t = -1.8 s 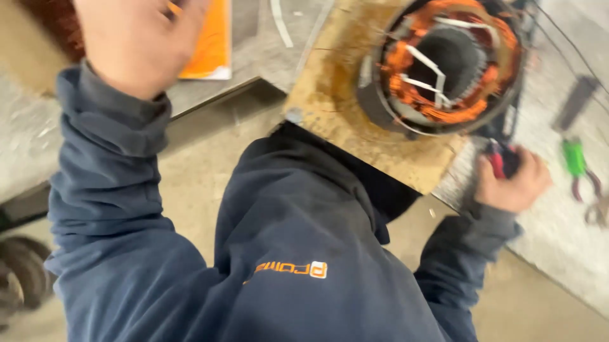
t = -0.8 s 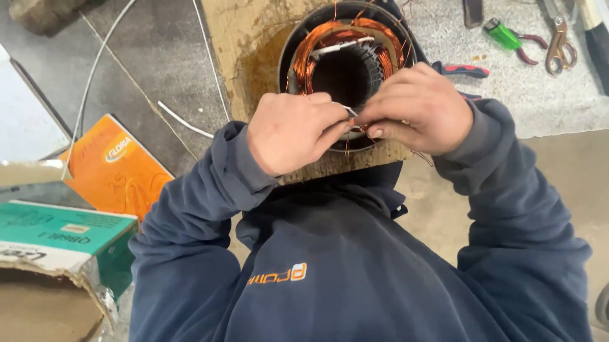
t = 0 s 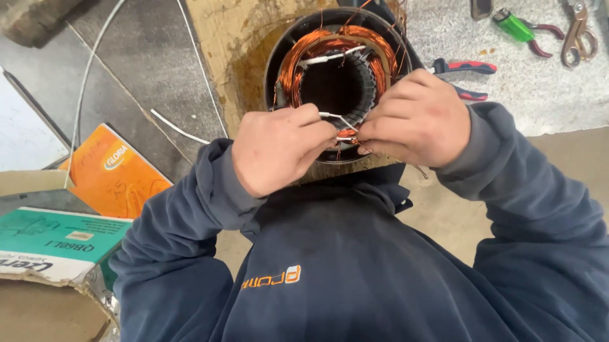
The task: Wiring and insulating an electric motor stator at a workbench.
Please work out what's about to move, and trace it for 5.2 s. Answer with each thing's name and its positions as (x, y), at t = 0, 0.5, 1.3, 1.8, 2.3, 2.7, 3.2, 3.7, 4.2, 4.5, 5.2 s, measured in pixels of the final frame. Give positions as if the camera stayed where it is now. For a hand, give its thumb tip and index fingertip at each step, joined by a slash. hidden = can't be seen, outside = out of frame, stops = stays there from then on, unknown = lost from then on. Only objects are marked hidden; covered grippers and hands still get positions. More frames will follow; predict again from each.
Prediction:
motor stator with copper windings: (335, 84) (335, 84) (335, 84) (335, 84) (335, 84) (335, 84) (335, 84) (335, 84) (334, 72) (353, 94) (342, 59)
left hand: (333, 144)/(331, 136) (328, 137)/(325, 139) (325, 133)/(337, 114) (340, 152)/(346, 137) (342, 143)/(349, 133) (331, 140)/(341, 124) (309, 152)/(299, 142) (247, 103)/(242, 81) (275, 84)/(297, 48) (286, 97)/(307, 57) (276, 78)/(293, 52)
right hand: (364, 150)/(364, 134) (363, 135)/(358, 127) (376, 140)/(373, 121) (465, 150)/(466, 147) (428, 143)/(428, 138) (429, 140)/(429, 137) (439, 138)/(438, 136) (445, 142)/(444, 139) (356, 147)/(358, 129) (398, 150)/(386, 138) (366, 123)/(376, 84)

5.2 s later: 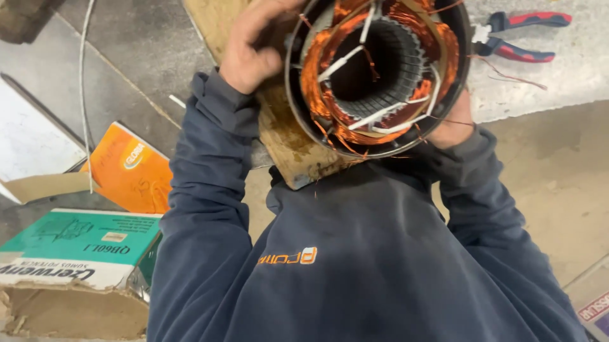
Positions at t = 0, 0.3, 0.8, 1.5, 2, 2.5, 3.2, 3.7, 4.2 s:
motor stator with copper windings: (377, 65) (365, 61) (378, 59) (360, 56) (360, 34) (372, 68) (383, 120) stops
left hand: (274, 59)/(295, 8) (281, 121)/outside (282, 100)/(288, 5) (261, 44)/outside (136, 118)/(114, 100) unknown
right hand: (396, 105)/(414, 50) (397, 92)/(397, 70) (424, 68)/(421, 56) (433, 69)/(433, 52) (418, 60)/(427, 25) (426, 76)/(431, 52) (427, 192)/(379, 178) (425, 260)/(417, 243) outside

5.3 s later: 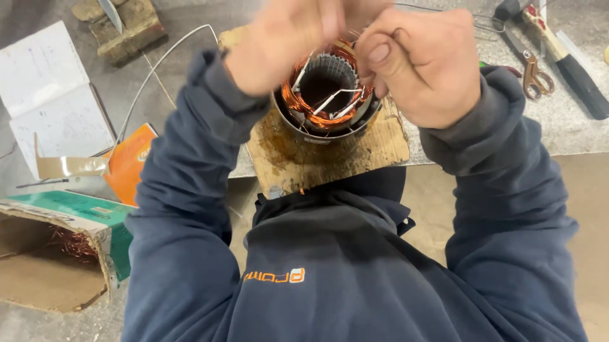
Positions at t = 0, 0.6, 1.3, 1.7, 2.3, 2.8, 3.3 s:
red and black cutting pliers: (421, 108) (421, 108) (425, 103) (474, 49) (381, 46) (385, 41) (489, 47)
right hand: (370, 39)/(366, 67) (464, 21)/(445, 14) (423, 116)/(435, 92) (464, 75)/(464, 49) (412, 61)/(385, 3) (426, 34)/(421, 26) (474, 75)/(486, 64)

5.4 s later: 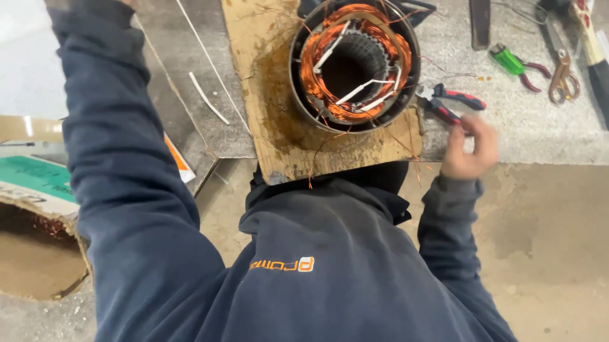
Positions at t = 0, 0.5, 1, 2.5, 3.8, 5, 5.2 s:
long white insulating sleeve: hidden hidden (231, 268) (210, 120) (190, 106) (190, 98) (196, 91)
right hand: (449, 127)/(459, 119) (315, 181)/(358, 133) (299, 214)/(324, 215) (369, 141)/(363, 112) (388, 101)/(396, 101) (380, 109)/(383, 104) (382, 110)/(384, 103)

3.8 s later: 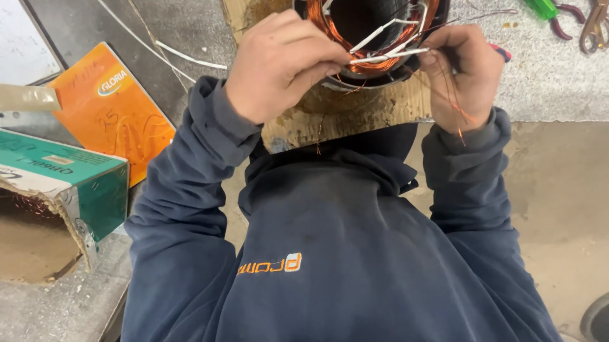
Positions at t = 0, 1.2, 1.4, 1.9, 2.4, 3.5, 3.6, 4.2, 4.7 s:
red and black cutting pliers: (500, 53) (500, 53) (500, 53) (500, 53) (500, 53) (500, 53) (500, 53) (500, 53) (477, 57)
long white insulating sleeve: (176, 69) (173, 60) (179, 50) (202, 56) (217, 31) (205, 38) (205, 39) (173, 59) (208, 82)
left hand: (331, 69)/(338, 61) (316, 52)/(330, 54) (312, 50)/(331, 50) (316, 51)/(330, 54) (311, 55)/(325, 51) (321, 54)/(322, 50) (314, 50)/(321, 45) (314, 47)/(316, 40) (236, 84)/(233, 76)
right hand: (424, 51)/(434, 50) (414, 62)/(420, 55) (416, 64)/(421, 54) (419, 66)/(426, 62) (421, 62)/(426, 54) (422, 64)/(426, 59) (419, 64)/(425, 60) (424, 64)/(429, 58) (474, 61)/(501, 39)

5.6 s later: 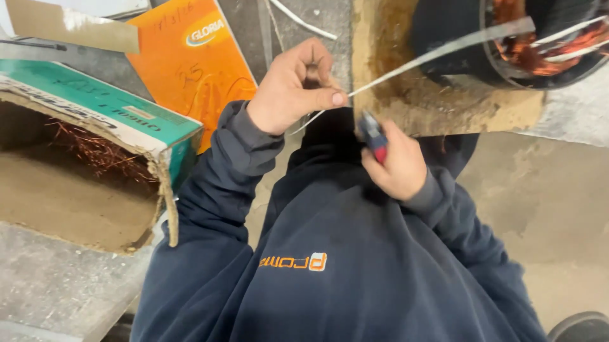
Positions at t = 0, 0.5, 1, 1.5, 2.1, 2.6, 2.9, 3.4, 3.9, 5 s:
red and black cutting pliers: (374, 136) (344, 110) (332, 105) (336, 97) (343, 70) (410, 190) (533, 138) (578, 104) stops
long white insulating sleeve: (324, 111) (305, 20) (308, 14) outside (566, 42) stops
short white insulating sleeve: hidden hidden hidden (372, 53) (353, 89) (339, 116) (432, 164) (434, 125) (440, 135) (416, 147)
left hand: (339, 99)/(323, 77) (322, 91)/(305, 71) (313, 91)/(308, 71) (323, 98)/(322, 96) outside (318, 151)/(328, 133) (393, 182)/(401, 177) (409, 141)/(410, 139) (410, 147)/(430, 131) (423, 141)/(427, 143)
right hand: (366, 157)/(366, 134) (350, 133)/(350, 91) (346, 131)/(342, 95) (339, 124)/(333, 92) (306, 86)/(322, 45) (370, 191)/(368, 161) (475, 134)/(503, 125) (447, 135)/(447, 125) (436, 135)/(431, 130) (409, 160)/(399, 168)

